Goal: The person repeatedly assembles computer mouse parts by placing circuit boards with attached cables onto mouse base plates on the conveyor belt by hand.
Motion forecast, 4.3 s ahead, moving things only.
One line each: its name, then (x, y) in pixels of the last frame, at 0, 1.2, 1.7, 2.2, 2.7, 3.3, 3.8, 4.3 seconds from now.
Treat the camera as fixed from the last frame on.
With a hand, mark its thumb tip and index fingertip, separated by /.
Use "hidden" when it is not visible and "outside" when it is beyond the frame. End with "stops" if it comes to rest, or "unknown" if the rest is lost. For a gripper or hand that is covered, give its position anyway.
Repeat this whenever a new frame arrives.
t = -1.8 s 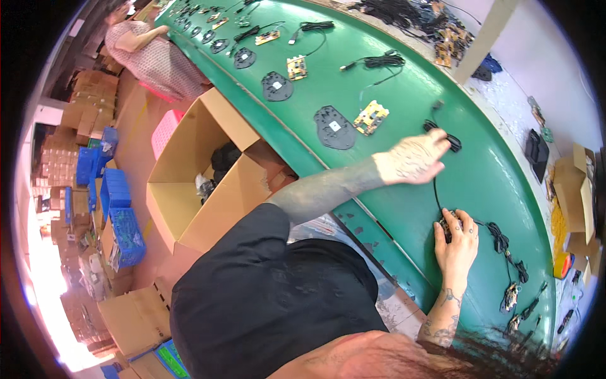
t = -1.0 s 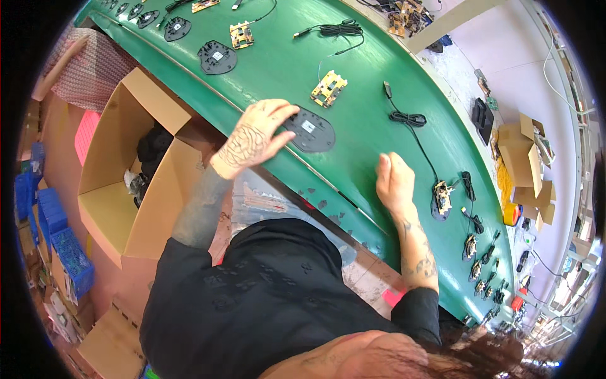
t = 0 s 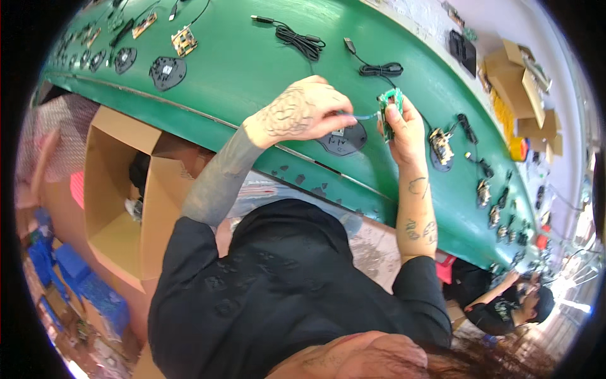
black mouse base plate: (343, 135) (343, 135) (343, 135) (343, 135) (336, 135) (341, 134) (339, 136) (328, 126)
circuit board with black USB cable: (389, 112) (354, 98) (356, 99) (333, 130) (325, 129) (329, 131) (330, 132) (321, 121)
left hand: (343, 125)/(346, 112) (307, 125)/(313, 116) (310, 124)/(322, 117) (307, 128)/(324, 117) (305, 128)/(323, 116) (306, 134)/(318, 119) (314, 148)/(320, 122) (309, 137)/(314, 111)
right hand: (384, 101)/(376, 99) (344, 97)/(357, 88) (354, 104)/(357, 86) (353, 143)/(341, 128) (342, 147)/(332, 134) (346, 153)/(333, 136) (354, 158)/(336, 141) (341, 147)/(326, 132)

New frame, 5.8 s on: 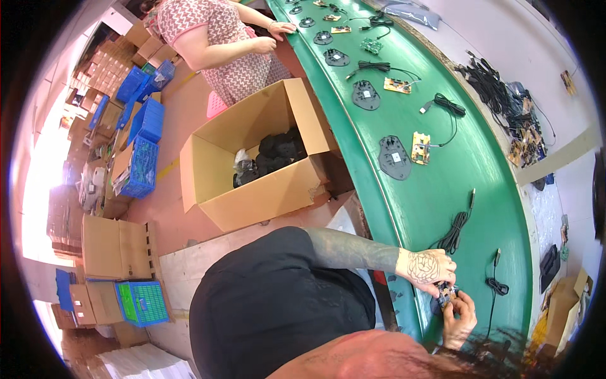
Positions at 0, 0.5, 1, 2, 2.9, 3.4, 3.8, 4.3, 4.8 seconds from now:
black mouse base plate: (442, 298) (441, 295) (438, 297) (452, 272) (443, 279) (437, 275) stops
circuit board with black USB cable: (446, 293) (444, 290) (435, 292) hidden (438, 270) (434, 267) stops
left hand: (430, 297)/(446, 285) (432, 294)/(448, 282) (425, 294)/(450, 287) (457, 253)/(451, 252) (431, 267)/(448, 267) (432, 252)/(439, 249) (433, 248)/(443, 250) stops
right hand: (449, 305)/(452, 300) (449, 301)/(453, 297) (452, 295)/(457, 293) (447, 286)/(458, 280) (471, 288)/(476, 287) (451, 283)/(455, 283) stops

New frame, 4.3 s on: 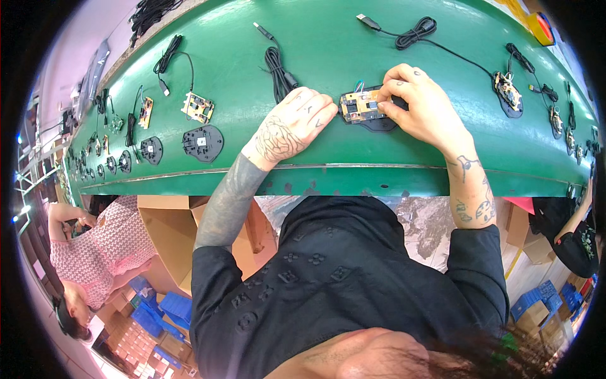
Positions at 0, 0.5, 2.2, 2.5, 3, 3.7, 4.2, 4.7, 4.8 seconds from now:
black mouse base plate: (371, 109) (373, 109) (382, 108) (395, 76) (393, 67) stops
circuit board with black USB cable: (364, 106) (365, 106) (376, 104) (390, 70) (391, 64) stops
left hand: (325, 118)/(332, 110) (327, 118)/(334, 110) (355, 113)/(350, 96) (375, 118)/(379, 90) (315, 349)/(381, 306) (312, 324)/(372, 292) (283, 332)/(328, 316) (290, 316)/(342, 292) (272, 326)/(319, 302)
right hand: (384, 104)/(386, 98) (384, 104)/(387, 98) (400, 93)/(406, 86) (427, 56)/(432, 54) (444, 48)/(445, 47) (441, 46)/(443, 45) (437, 46)/(439, 46) stops

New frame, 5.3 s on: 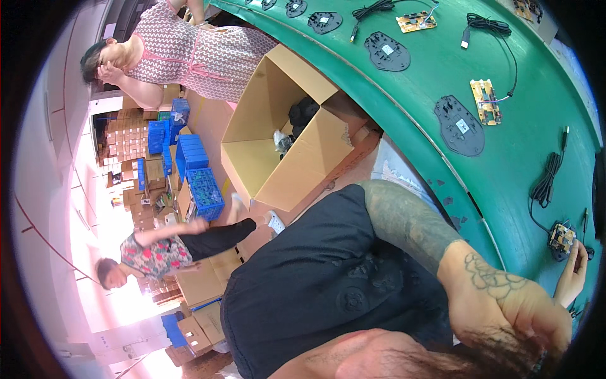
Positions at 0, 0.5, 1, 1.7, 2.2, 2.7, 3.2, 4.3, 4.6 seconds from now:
black mouse base plate: (562, 242) (563, 249) (563, 257) (566, 251) (569, 259) stops
circuit board with black USB cable: (562, 238) (563, 245) (564, 253) (566, 248) (571, 256) stops
black mouse base plate: (459, 126) (459, 126) (459, 126) (459, 126) (489, 150) (504, 175) stops
circuit board with black USB cable: (486, 101) (486, 101) (486, 101) (486, 101) (507, 104) (548, 183) (536, 167) (533, 146) (521, 159)
left hand: (516, 372)/(533, 371) (546, 287)/(562, 283) (521, 176)/(534, 184) (447, 114)/(447, 116) (469, 151)/(477, 120) (504, 161)/(530, 141) (495, 143)/(497, 137) (482, 144)/(495, 147) (481, 143)/(495, 146)
right hand: (576, 246)/(575, 242) (575, 252)/(575, 247) (576, 248)/(576, 247) (556, 216)/(560, 216) (504, 107)/(512, 92) (532, 192)/(542, 180) (542, 167)/(541, 144) (522, 151)/(541, 136) (517, 165)/(532, 140)

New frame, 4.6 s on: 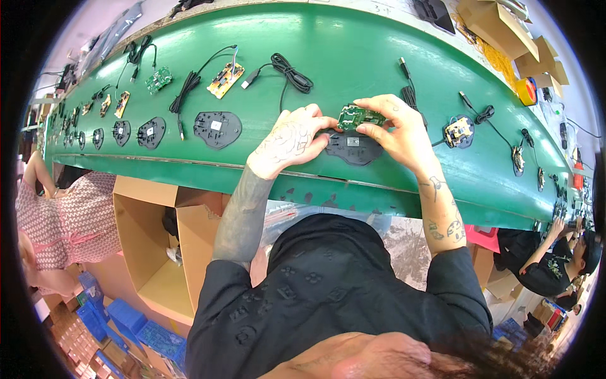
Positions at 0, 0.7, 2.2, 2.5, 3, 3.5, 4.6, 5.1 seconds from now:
black mouse base plate: (353, 145) (350, 144) (350, 144) (350, 143) (339, 138) (335, 131) (334, 130) (324, 121)
circuit board with black USB cable: (361, 118) (361, 102) (348, 141) (348, 140) (333, 133) (330, 128) (328, 127) (322, 117)
left hand: (324, 137)/(335, 128) (325, 139)/(337, 130) (324, 140)/(328, 126) (334, 156)/(331, 136) (327, 147)/(325, 122) (322, 142)/(319, 119) (299, 131)/(303, 128) (248, 163)/(242, 147)
right hand: (360, 126)/(358, 99) (358, 145)/(360, 137) (369, 155)/(353, 141) (371, 155)/(355, 140) (363, 151)/(347, 135) (351, 137)/(346, 126) (345, 131)/(346, 125) (320, 136)/(318, 124)

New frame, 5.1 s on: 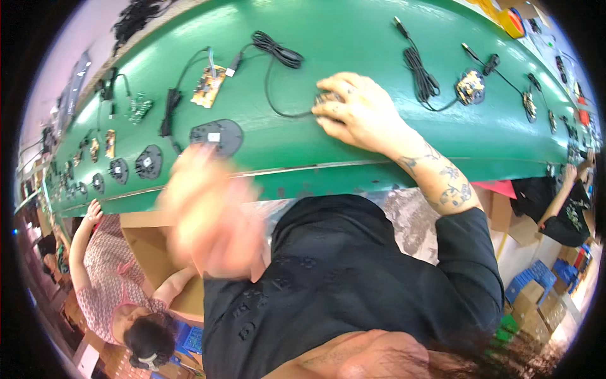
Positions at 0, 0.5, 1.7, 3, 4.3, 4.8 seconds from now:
black mouse base plate: (333, 105) (380, 61) (397, 66) stops
circuit board with black USB cable: (329, 100) (378, 58) (397, 61) stops
circuit board with black USB cable: (208, 85) (208, 85) (298, 73) (273, 94) stops
left hand: (267, 184)/(256, 173) outside (195, 179)/(176, 163) (256, 118)/(248, 114) (257, 135)/(259, 125) (261, 131)/(268, 118)
right hand: (330, 118)/(325, 105) (364, 61)/(363, 51) (319, 48)/(306, 50) (289, 94)/(277, 78) (287, 95)/(288, 79) (286, 94)/(284, 78)

